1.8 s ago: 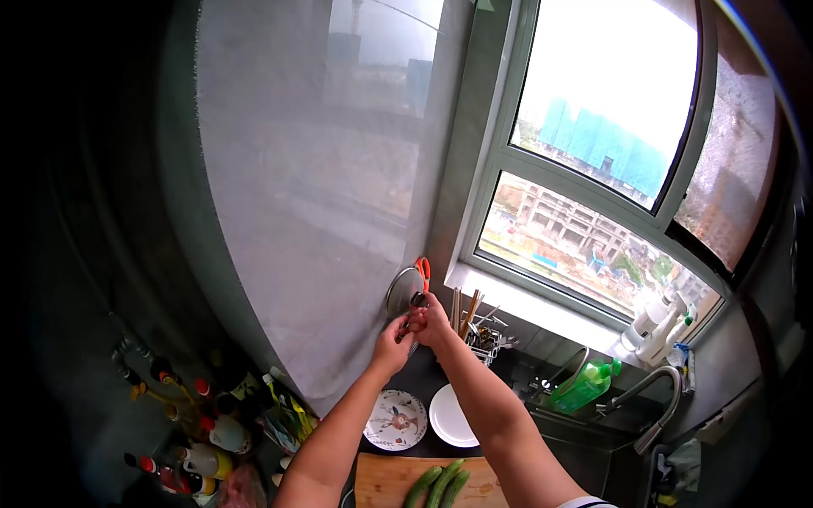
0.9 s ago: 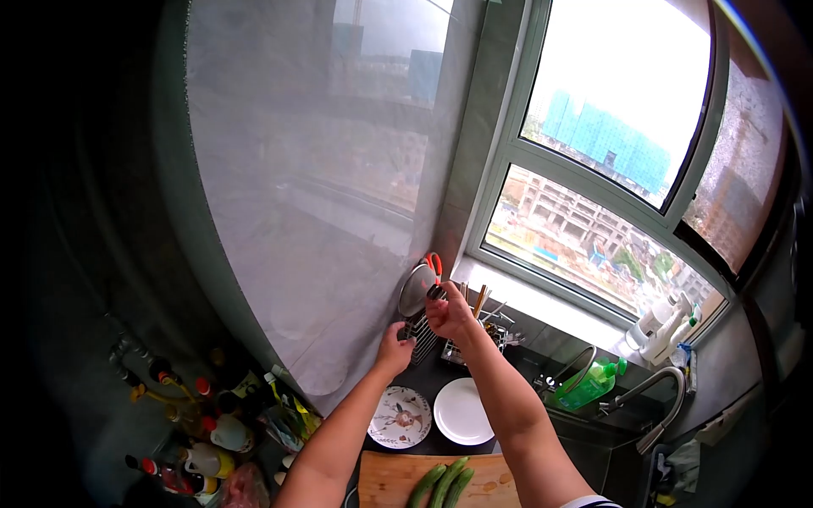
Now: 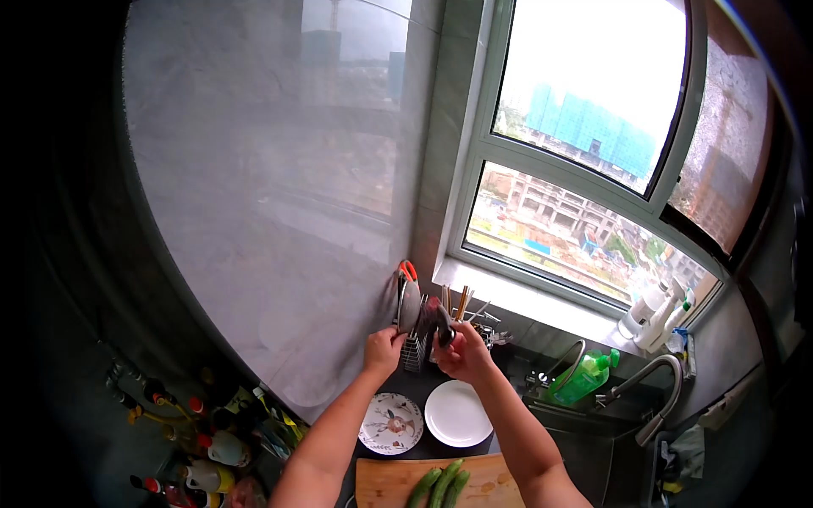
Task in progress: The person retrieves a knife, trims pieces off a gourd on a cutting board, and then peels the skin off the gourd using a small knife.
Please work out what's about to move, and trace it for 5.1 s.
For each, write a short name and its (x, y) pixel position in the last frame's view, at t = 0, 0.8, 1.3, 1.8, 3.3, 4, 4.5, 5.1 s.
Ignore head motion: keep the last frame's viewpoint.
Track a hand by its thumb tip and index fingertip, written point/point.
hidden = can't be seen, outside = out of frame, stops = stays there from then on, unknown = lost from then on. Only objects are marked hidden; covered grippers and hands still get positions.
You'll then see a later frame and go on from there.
large kitchen knife with dark handle: (441, 323) (454, 363) (429, 381) (469, 429) (523, 505) (520, 503) (530, 500) (549, 501)
green gourd: (453, 489) (453, 489) (453, 489) (453, 489) outside outside outside (502, 507)
left hand: (405, 333)/(401, 335) (400, 334)/(396, 334) (395, 362)/(386, 353) (440, 452)/(433, 440) outside/(486, 499) outside/(487, 502) outside/(472, 494) outside/(507, 500)
right hand: (452, 323)/(443, 341) (459, 381)/(443, 385) (433, 408)/(422, 411) (467, 447)/(470, 454) outside/(534, 507) outside/(530, 506) outside/(535, 505) outside/(552, 506)

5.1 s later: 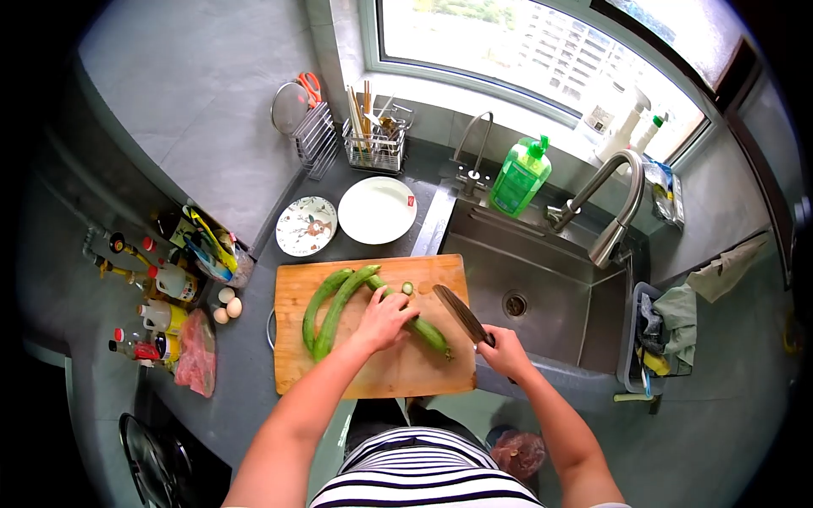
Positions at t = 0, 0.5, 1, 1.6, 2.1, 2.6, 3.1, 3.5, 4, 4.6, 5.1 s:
large kitchen knife with dark handle: (469, 321) (466, 328) (445, 332) (440, 328) (457, 321) (445, 327) (448, 327) (407, 321) (360, 323) (410, 323) (412, 336)
green gourd: (412, 320) (387, 329) (389, 331) (390, 332) (372, 318) (381, 316) (377, 330) (334, 324) (293, 337) stops
green gourd: (335, 309) (335, 309) (335, 309) (335, 309) (335, 309) (335, 309) (335, 309) (335, 309) (335, 309) (342, 322) (358, 334)
left hand: (404, 335)/(418, 311) (400, 336)/(393, 315) (406, 328)/(401, 311) (406, 333)/(402, 311) (383, 324)/(372, 290) (402, 301)/(391, 282) (389, 331)/(378, 312) (341, 327)/(326, 311) (293, 328)/(276, 311) (346, 336)/(339, 303) (365, 341)/(364, 314)
right hand: (482, 342)/(475, 331) (480, 351)/(473, 333) (463, 358)/(457, 340) (453, 350)/(450, 341) (471, 344)/(468, 339) (453, 344)/(452, 348) (458, 345)/(460, 346) (423, 342)/(423, 340) (374, 341)/(374, 341) (417, 347)/(422, 349) (428, 358)/(423, 345)

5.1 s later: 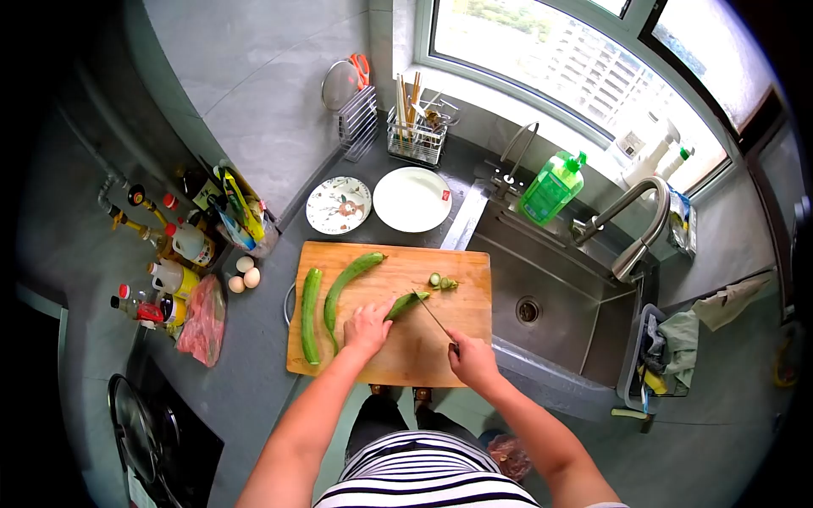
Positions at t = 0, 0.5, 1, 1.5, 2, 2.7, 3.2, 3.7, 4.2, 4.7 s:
large kitchen knife with dark handle: (440, 325) (430, 315) (476, 318) (486, 326) (476, 339) (464, 330) (471, 333) (415, 317) (385, 311) (394, 299)
green gourd: (382, 319) (386, 318) (413, 334) (410, 343) (404, 342) (405, 343) (384, 342) (349, 330) (296, 312) (301, 316)
left hand: (388, 326)/(392, 299) (389, 325)/(392, 299) (404, 320)/(389, 295) (425, 363)/(430, 345) (432, 343)/(431, 322) (432, 344)/(431, 323) (408, 327)/(394, 312) (360, 328)/(341, 308) (297, 303)/(280, 288) (338, 292)/(323, 263)
right hand: (453, 348)/(449, 336) (444, 338)/(444, 333) (486, 339)/(485, 337) (495, 347)/(494, 345) (492, 363)/(486, 351) (482, 355)/(476, 343) (498, 351)/(488, 339) (439, 336)/(431, 325) (408, 329)/(398, 319) (412, 319)/(412, 316)

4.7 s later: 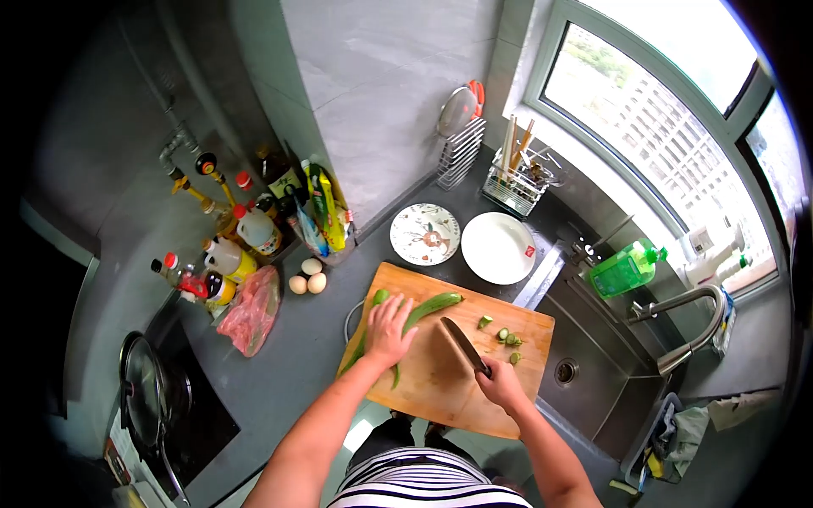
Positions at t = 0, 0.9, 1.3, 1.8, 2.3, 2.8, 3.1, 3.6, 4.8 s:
large kitchen knife with dark handle: (466, 348) (494, 372) (492, 365) (512, 370) (533, 393) (515, 405) (506, 394) (546, 389) (560, 439)
curved green gourd: (412, 317) (426, 368) (425, 368) (442, 369) (459, 377) (451, 381) (445, 381) (425, 369) (422, 369)
bunch of gourd end pieces: (504, 337) (504, 337) (504, 337) (504, 337) (504, 337) (504, 337) (504, 337) (504, 337) (555, 415)
left hand: (414, 329)/(407, 297) (447, 358)/(449, 337) (445, 358)/(447, 336) (445, 350)/(429, 320) (476, 394)/(478, 381) (471, 390)/(474, 377) (469, 390)/(472, 378) (446, 363)/(440, 337) (562, 428)/(571, 419)
right hand: (479, 372)/(478, 368) (500, 396)/(497, 383) (497, 392)/(493, 380) (511, 390)/(510, 389) (533, 412)/(530, 404) (520, 424)/(518, 410) (513, 412)/(510, 400) (537, 398)/(535, 403) (536, 442)/(531, 449)

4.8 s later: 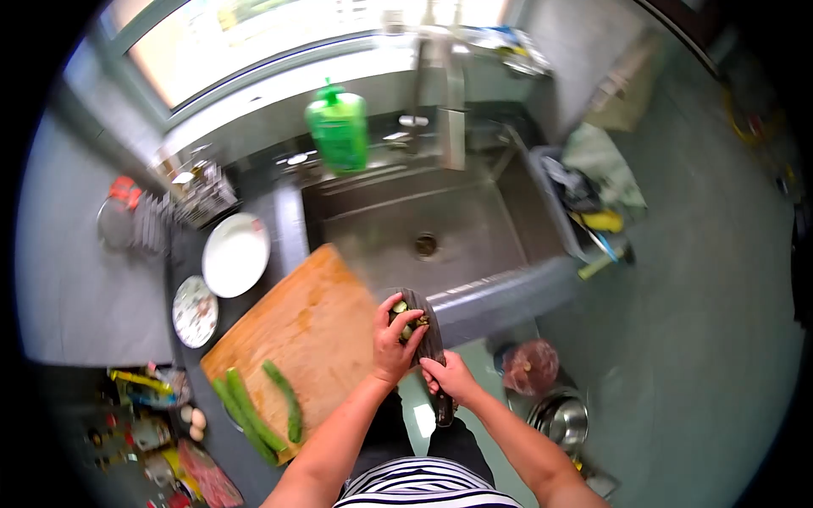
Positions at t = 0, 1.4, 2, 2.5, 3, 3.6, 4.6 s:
large kitchen knife with dark handle: (429, 343) (583, 381) (334, 310) (311, 294) (299, 302) stops
curved green gourd: (288, 399) (288, 399) (288, 399) (272, 381) (256, 375) (233, 365) (233, 365)
left hand: (424, 328)/(418, 313) (557, 381)/(571, 351) (313, 387)/(276, 368) (274, 376)/(245, 355) (252, 325)/(233, 309) (184, 232)/(173, 216) (184, 212)/(169, 195)
right hand: (422, 360)/(427, 370) (586, 403)/(584, 406) (359, 342)/(332, 318) (331, 327)/(306, 303) (285, 303)/(269, 278) (183, 200)/(178, 178) (172, 192)/(164, 173)

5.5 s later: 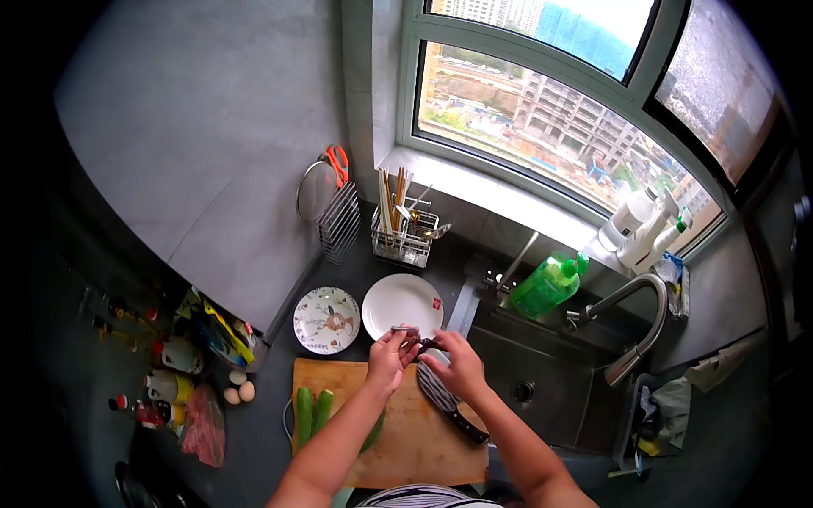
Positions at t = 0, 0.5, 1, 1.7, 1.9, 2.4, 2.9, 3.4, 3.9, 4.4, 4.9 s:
curved green gourd: (376, 429) (376, 429) (376, 429) (383, 421) (385, 425) (371, 458) (367, 454) (362, 449) (361, 442) (367, 443) (366, 460)
small peeler with reddish-brown handle: (419, 342) (435, 388) (442, 396) (455, 404) (453, 405) (396, 417) (415, 396) (435, 396) (424, 395) (411, 395) (416, 409)
left hand: (402, 330)/(409, 328) (387, 391)/(389, 372) (402, 414)/(407, 412) (388, 430)/(378, 415) (397, 424)/(392, 416) (390, 452)/(390, 431) (383, 460)/(381, 435) (378, 452)/(375, 428) (373, 447)/(360, 415) (374, 449)/(361, 416) (344, 422)/(381, 419)
right hand: (427, 355)/(435, 334) (439, 399)/(435, 390) (417, 403)/(406, 399) (428, 406)/(425, 404) (428, 405)/(425, 403) (372, 438)/(373, 432) (388, 407)/(386, 406) (407, 395)/(404, 398) (394, 415)/(398, 419) (386, 418)/(393, 420) (380, 428)/(376, 426)

